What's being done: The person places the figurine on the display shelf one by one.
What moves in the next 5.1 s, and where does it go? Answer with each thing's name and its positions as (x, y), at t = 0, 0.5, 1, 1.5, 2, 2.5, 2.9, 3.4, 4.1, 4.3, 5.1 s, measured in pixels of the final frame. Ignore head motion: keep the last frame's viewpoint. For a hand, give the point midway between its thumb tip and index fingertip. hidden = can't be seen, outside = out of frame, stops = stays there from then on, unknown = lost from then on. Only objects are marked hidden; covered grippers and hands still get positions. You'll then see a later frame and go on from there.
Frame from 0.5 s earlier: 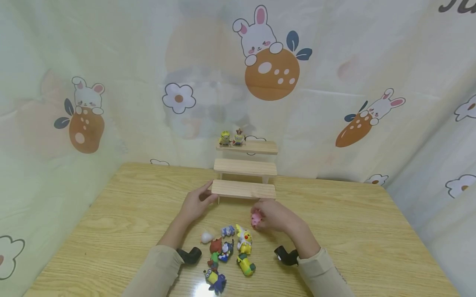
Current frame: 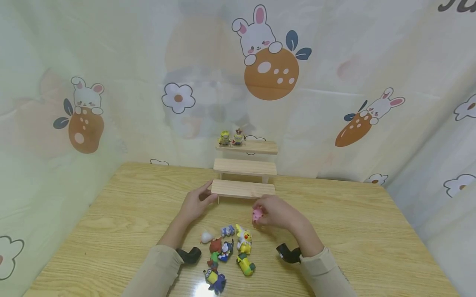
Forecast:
pink pig figurine: (257, 214) (258, 208) (258, 204) (258, 197) (259, 191) (261, 186) (263, 180) (268, 157) (256, 141) (253, 141) (251, 143)
right hand: (262, 214) (263, 209) (263, 205) (263, 196) (263, 191) (264, 185) (269, 180) (272, 156) (260, 141) stops

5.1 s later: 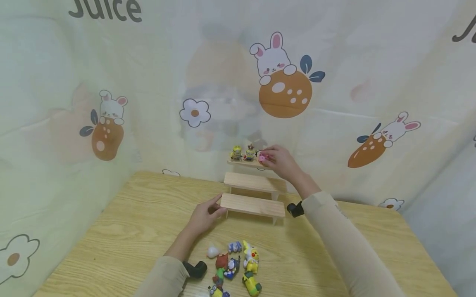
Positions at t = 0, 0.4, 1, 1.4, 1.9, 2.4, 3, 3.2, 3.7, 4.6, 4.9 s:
white-hooded yellow Pikachu figurine: (251, 258) (251, 258) (251, 258) (251, 258) (251, 258) (251, 258) (250, 257) (251, 257) (256, 243) (259, 228) (260, 230)
right hand: (268, 157) (268, 157) (275, 184) (265, 211) (261, 224) (253, 237) (250, 245) (250, 244) (256, 233) (260, 223) (264, 227)

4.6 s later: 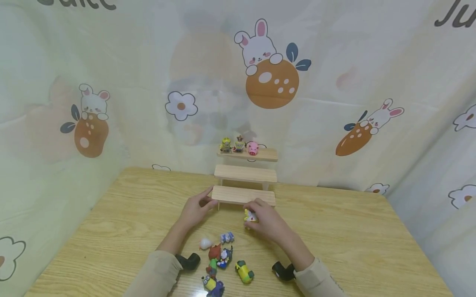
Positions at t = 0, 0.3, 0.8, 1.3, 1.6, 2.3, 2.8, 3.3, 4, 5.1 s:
white-hooded yellow Pikachu figurine: (251, 219) (252, 220) (253, 220) (253, 221) (253, 220) (254, 217) (269, 186) (275, 146) (270, 145) (269, 146)
right hand: (251, 214) (255, 218) (260, 219) (259, 219) (259, 218) (261, 215) (275, 186) (281, 147) (276, 143) (275, 143)

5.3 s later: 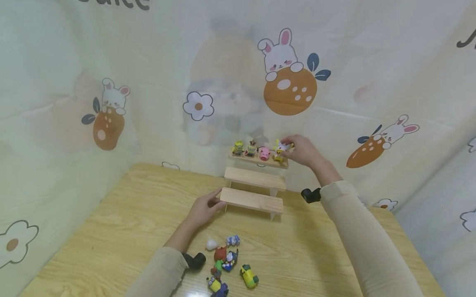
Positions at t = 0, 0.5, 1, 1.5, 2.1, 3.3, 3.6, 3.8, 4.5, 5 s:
yellow and green Minion figurine: (249, 276) (249, 276) (249, 276) (249, 276) (247, 274) (250, 247) (249, 237) (249, 233) stops
right hand: (288, 149) (293, 147) (286, 174) (257, 235) (255, 270) (257, 247) (254, 237) (253, 232) (255, 223) (259, 226)

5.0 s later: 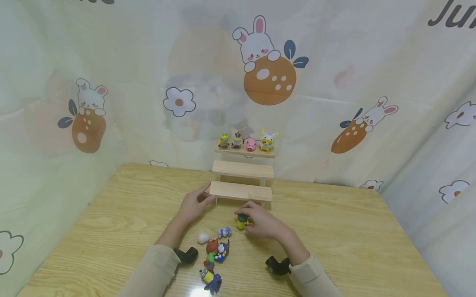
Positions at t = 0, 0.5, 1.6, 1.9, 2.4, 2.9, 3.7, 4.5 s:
yellow and green Minion figurine: (242, 221) (249, 218) (239, 220) (240, 218) (245, 217) (246, 215) (247, 216) (245, 189)
right hand: (249, 218) (253, 216) (245, 220) (245, 216) (249, 216) (251, 211) (251, 210) (251, 183)

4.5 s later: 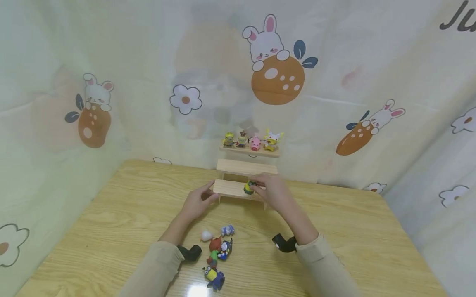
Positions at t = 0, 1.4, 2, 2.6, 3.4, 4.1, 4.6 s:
yellow and green Minion figurine: (249, 188) (226, 160) stops
right hand: (256, 183) (230, 154) (231, 155) (232, 155) (243, 174) (234, 223) (233, 228)

